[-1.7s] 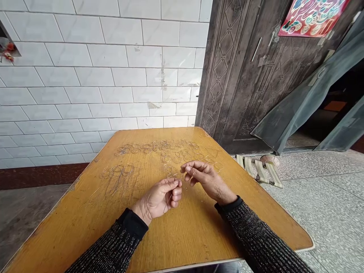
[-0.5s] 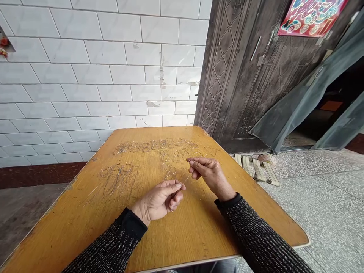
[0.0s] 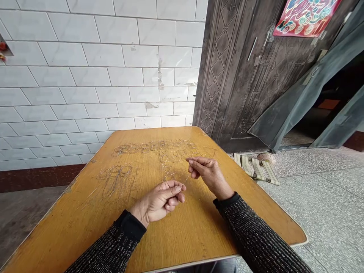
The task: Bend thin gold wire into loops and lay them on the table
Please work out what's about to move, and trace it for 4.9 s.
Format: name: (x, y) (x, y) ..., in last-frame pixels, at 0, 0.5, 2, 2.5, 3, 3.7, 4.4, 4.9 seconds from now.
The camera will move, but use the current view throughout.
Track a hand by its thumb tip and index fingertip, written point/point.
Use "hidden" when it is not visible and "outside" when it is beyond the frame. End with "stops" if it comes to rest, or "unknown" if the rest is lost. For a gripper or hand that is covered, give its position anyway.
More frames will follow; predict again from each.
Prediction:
thin gold wire: (187, 179) (187, 181) (190, 180) (182, 193) (178, 189) (175, 188) (174, 183) (147, 192)
left hand: (182, 189)/(184, 189) (182, 196)/(185, 189) (184, 202)/(182, 205) (176, 178)/(176, 182) (172, 175)/(169, 178) (164, 169)/(163, 172) (167, 174)/(167, 184) (189, 210)/(192, 210)
right hand: (189, 160)/(185, 161) (191, 160)/(187, 160) (196, 156)/(192, 157) (181, 173)/(175, 176) (181, 167)/(176, 165) (173, 183)/(170, 182) (175, 176)/(173, 177) (143, 178)/(144, 180)

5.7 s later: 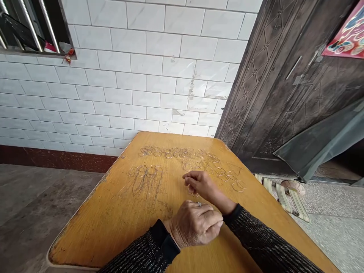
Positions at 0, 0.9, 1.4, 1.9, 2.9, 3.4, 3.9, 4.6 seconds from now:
thin gold wire: hidden (192, 185) (196, 186) (202, 179) (201, 182) (202, 184) stops
left hand: (219, 221)/(219, 224) (225, 235)/(219, 237) (217, 224)/(215, 231) (198, 172)/(197, 170) (197, 183)/(197, 179) (196, 184)/(198, 178) (191, 184)/(195, 184) (191, 179)/(191, 173)
right hand: (186, 181)/(183, 183) (200, 189)/(195, 186) (202, 189)/(201, 191) (208, 182)/(206, 185) stops

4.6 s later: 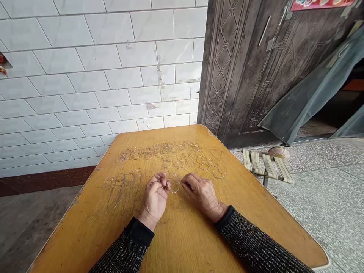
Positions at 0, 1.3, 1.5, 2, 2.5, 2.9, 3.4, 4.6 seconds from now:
thin gold wire: (175, 187) (175, 185) (176, 186) (180, 178) (185, 175) (182, 183) (182, 183) (179, 185)
left hand: (164, 183)/(164, 176) (167, 181)/(163, 175) (166, 180)/(162, 175) (168, 186)/(169, 180) (178, 194)/(181, 189) (178, 189)/(181, 186) (177, 184)/(181, 187) (167, 178)/(171, 180)
right hand: (184, 181)/(184, 185) (185, 180)/(184, 185) (184, 183)/(182, 186) (192, 174)/(191, 178) (197, 169)/(196, 172) (190, 176)/(189, 179) (189, 180)/(184, 178) (190, 179)/(188, 180)

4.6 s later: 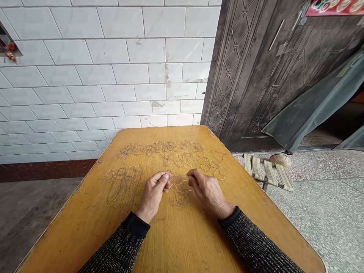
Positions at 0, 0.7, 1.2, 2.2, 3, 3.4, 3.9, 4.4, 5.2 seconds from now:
thin gold wire: (180, 183) (180, 184) (181, 183) (176, 181) (172, 178) (174, 178) (174, 178) (170, 180) (173, 180)
left hand: (168, 175)/(172, 178) (162, 171)/(163, 165) (170, 177)/(168, 175) (170, 177)/(168, 176) (166, 174)/(163, 172) (167, 175)/(164, 173) (164, 172)/(160, 169) stops
right hand: (191, 178)/(188, 179) (191, 171)/(192, 174) (192, 170)/(194, 173) (184, 184)/(178, 184) (186, 189)/(177, 179) (186, 187)/(177, 182) (185, 184)/(178, 180) (180, 191)/(174, 191) (185, 190)/(179, 189)

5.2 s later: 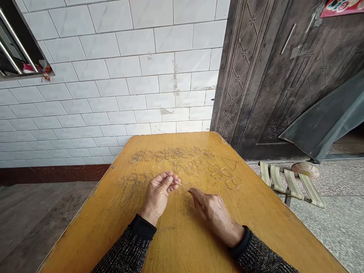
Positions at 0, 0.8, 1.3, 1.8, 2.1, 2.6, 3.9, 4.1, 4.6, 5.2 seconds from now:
thin gold wire: (184, 187) (183, 188) (186, 193) (188, 194) (187, 193) (186, 194) (183, 192) (188, 193) (200, 203) (193, 199)
left hand: (173, 177)/(172, 176) (169, 175)/(167, 173) (172, 177)/(170, 174) (184, 184)/(184, 185) (185, 186)/(183, 187) (184, 184)/(182, 186) (187, 188)/(185, 189) (189, 190)/(187, 192) (204, 209)/(203, 211) (184, 189)/(187, 182)
right hand: (196, 197)/(190, 196) (188, 199)/(181, 203) (196, 192)/(191, 195) (188, 195)/(190, 201) (187, 194)/(191, 201) (188, 197)/(191, 202) (185, 198)/(187, 204) (188, 194)/(188, 200) (195, 185)/(199, 192) (190, 193)/(196, 202)

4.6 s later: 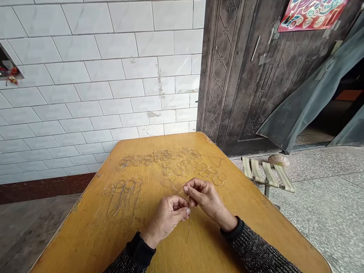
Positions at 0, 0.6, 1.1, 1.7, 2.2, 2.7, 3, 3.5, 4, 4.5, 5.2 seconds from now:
thin gold wire: (188, 203) (182, 200) (182, 202) (182, 202) (182, 200) (183, 201) (185, 202) (186, 201) (191, 200) (191, 200) (188, 196)
left hand: (193, 209)/(192, 212) (172, 191)/(175, 184) (169, 192)/(176, 189) (168, 190)/(174, 189) (168, 186)/(171, 183) (173, 187)/(178, 194) (189, 206)/(188, 208) (190, 210)/(188, 213) (191, 213)/(190, 216) (190, 213)/(188, 219) (153, 217)/(155, 217)
right hand: (183, 187)/(187, 193) (179, 195)/(185, 203) (178, 198)/(183, 206) (177, 197)/(183, 206) (177, 196)/(179, 197) (182, 190)/(181, 188) (185, 187)/(183, 188) (186, 183)/(188, 191) (195, 176)/(196, 184) (196, 176)/(196, 182) (192, 179)/(190, 184)

